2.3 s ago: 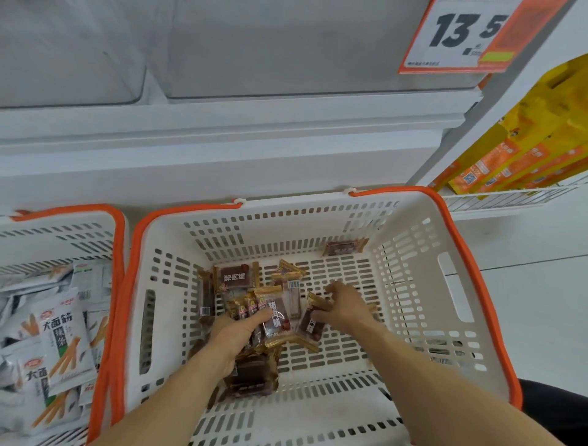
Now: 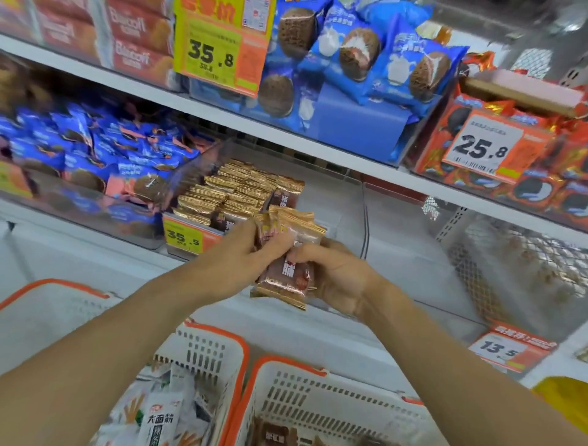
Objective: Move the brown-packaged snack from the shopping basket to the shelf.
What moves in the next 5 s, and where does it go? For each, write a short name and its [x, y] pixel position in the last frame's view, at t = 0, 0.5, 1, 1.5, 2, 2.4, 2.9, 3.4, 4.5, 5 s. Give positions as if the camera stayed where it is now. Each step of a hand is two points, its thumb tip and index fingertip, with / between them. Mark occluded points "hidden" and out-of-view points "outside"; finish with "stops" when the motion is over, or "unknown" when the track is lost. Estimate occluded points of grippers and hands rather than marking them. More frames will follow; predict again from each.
first bunch of brown snack packets: [287, 257] [299, 215] [286, 213] [281, 214] [277, 217] [272, 220] stops
left hand: [296, 230]/[294, 246] [236, 250]/[239, 240] [242, 247]/[227, 214] [242, 241]/[228, 222] [242, 242]/[226, 228] [304, 285]/[303, 271] outside outside outside outside
right hand: [280, 261]/[276, 241] [295, 210]/[294, 209] [269, 229]/[288, 213] [267, 231]/[287, 203] [277, 231]/[292, 178] [362, 362]/[358, 357] outside outside outside outside

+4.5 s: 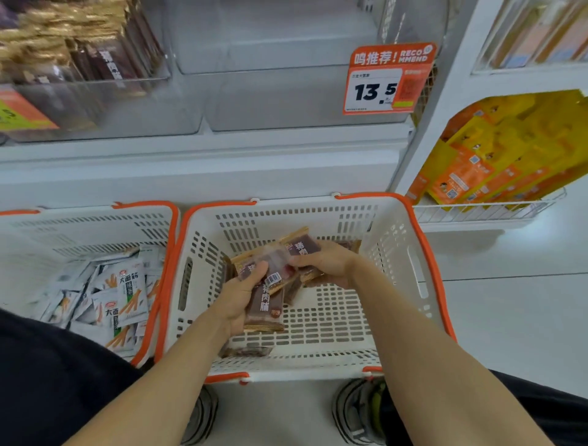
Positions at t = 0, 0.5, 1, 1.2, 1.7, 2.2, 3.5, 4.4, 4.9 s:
second bunch of brown snack packets: [271, 280] [271, 279] [267, 285] [266, 282] [268, 281] [269, 283] [112, 150] outside [34, 73]
left hand: [268, 267]/[276, 274] [257, 275]/[267, 276] [273, 289]/[273, 283] [265, 282]/[268, 277] [268, 281]/[272, 273] [266, 278]/[266, 274] [87, 140]/[109, 125] outside [8, 98]/outside
right hand: [289, 263]/[291, 261] [296, 265]/[304, 254] [285, 270]/[283, 274] [310, 247]/[301, 258] [282, 269]/[281, 275] [289, 279]/[283, 275] [113, 162]/[119, 122] outside/[43, 64] [19, 75]/[50, 55]

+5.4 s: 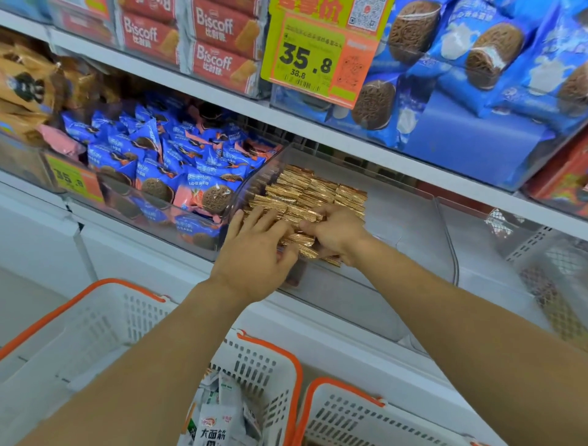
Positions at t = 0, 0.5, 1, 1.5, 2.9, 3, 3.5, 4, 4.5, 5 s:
second bunch of brown snack packets: [301, 237] [303, 238] [303, 237] [291, 252] stops
left hand: [294, 244]/[290, 235] [295, 239]/[294, 216] [295, 241]/[294, 219] [379, 395]/[376, 395] outside outside outside outside outside outside
right hand: [298, 226]/[311, 211] [301, 230]/[305, 222] [300, 225]/[312, 208] outside outside outside outside outside outside outside

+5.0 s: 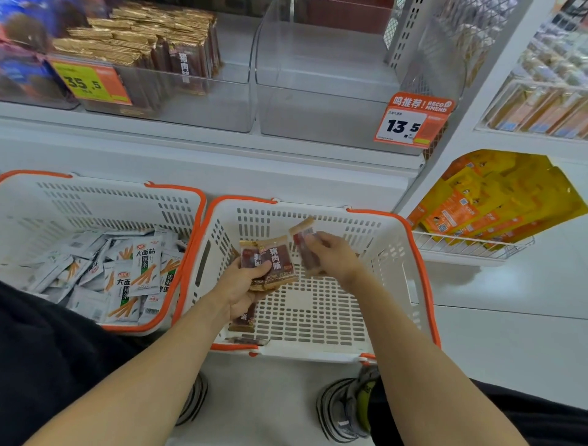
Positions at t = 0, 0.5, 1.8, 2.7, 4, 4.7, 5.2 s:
third bunch of brown snack packets: [276, 260] [264, 256] [295, 273] [279, 291] [262, 270] [244, 295] [245, 301]
single brown snack packet: [344, 258] [344, 258] [344, 258] [344, 258] [292, 271] hidden hidden
single brown snack packet: [246, 340] [246, 340] [246, 340] [246, 340] [246, 340] [247, 338] [265, 344]
left hand: [272, 268]/[271, 259] [272, 253]/[274, 248] [266, 293]/[267, 282] [293, 296]/[289, 292] [272, 262]/[277, 265] [255, 292]/[250, 288] [255, 299]/[249, 297]
right hand: [304, 237]/[304, 249] [284, 248]/[281, 239] [311, 265]/[313, 250] [331, 267]/[337, 268] [299, 263]/[296, 247] [258, 339]/[266, 328] [275, 350]/[277, 347]

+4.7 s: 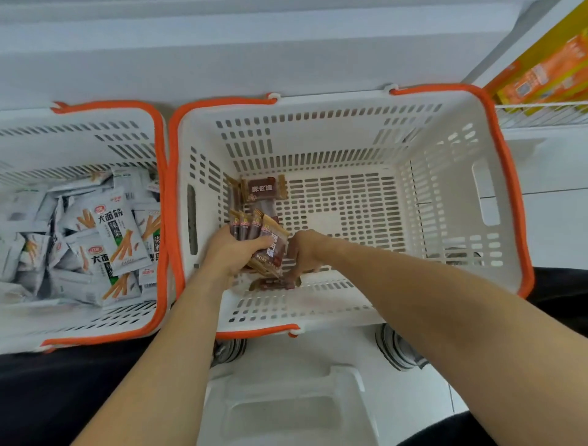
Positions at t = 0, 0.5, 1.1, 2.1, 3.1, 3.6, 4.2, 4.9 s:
third bunch of brown snack packets: [260, 241] [263, 247] [275, 201] outside outside outside outside hidden
fourth bunch of brown snack packets: [257, 195] [257, 195] [257, 195] [257, 195] [257, 195] [257, 195] [257, 195] [260, 211]
single brown snack packet: [275, 282] [298, 289] [312, 208] hidden hidden hidden hidden hidden
left hand: [274, 238]/[266, 232] [275, 246]/[266, 241] [291, 203]/[275, 189] outside outside outside outside [250, 229]/[247, 204]
right hand: [287, 281]/[293, 263] [310, 291]/[311, 282] [303, 223]/[299, 211] [52, 50]/outside outside outside [212, 63]/[227, 64] [264, 236]/[261, 195]

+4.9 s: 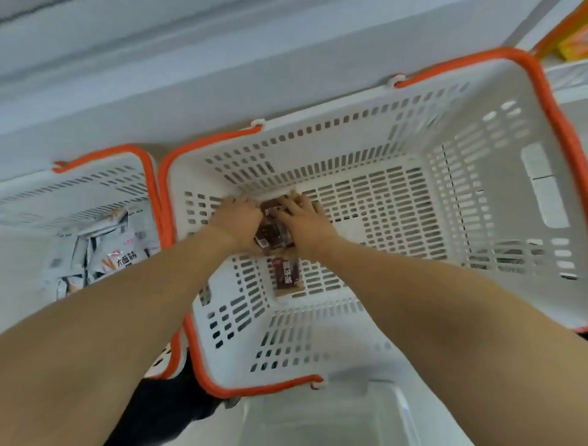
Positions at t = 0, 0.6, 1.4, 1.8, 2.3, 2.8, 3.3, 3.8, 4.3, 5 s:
fourth bunch of brown snack packets: [274, 228] [303, 250] [325, 249] [319, 252] [327, 256] [334, 260] [323, 242] [306, 254] [293, 275] [278, 216]
left hand: [265, 250]/[259, 222] [304, 266]/[296, 254] [327, 264]/[313, 257] [304, 285]/[311, 265] [304, 259]/[301, 256] [318, 254]/[323, 261] [318, 250]/[320, 244] [305, 248]/[304, 248] [294, 270]/[288, 275] [270, 211]/[287, 201]
right hand: [281, 255]/[273, 210] [334, 262]/[351, 234] [323, 261]/[328, 244] [332, 255]/[332, 243] [348, 263]/[346, 250] [338, 262]/[339, 238] [321, 229]/[328, 224] [311, 258]/[317, 240] [282, 244]/[274, 206] [298, 209]/[286, 196]

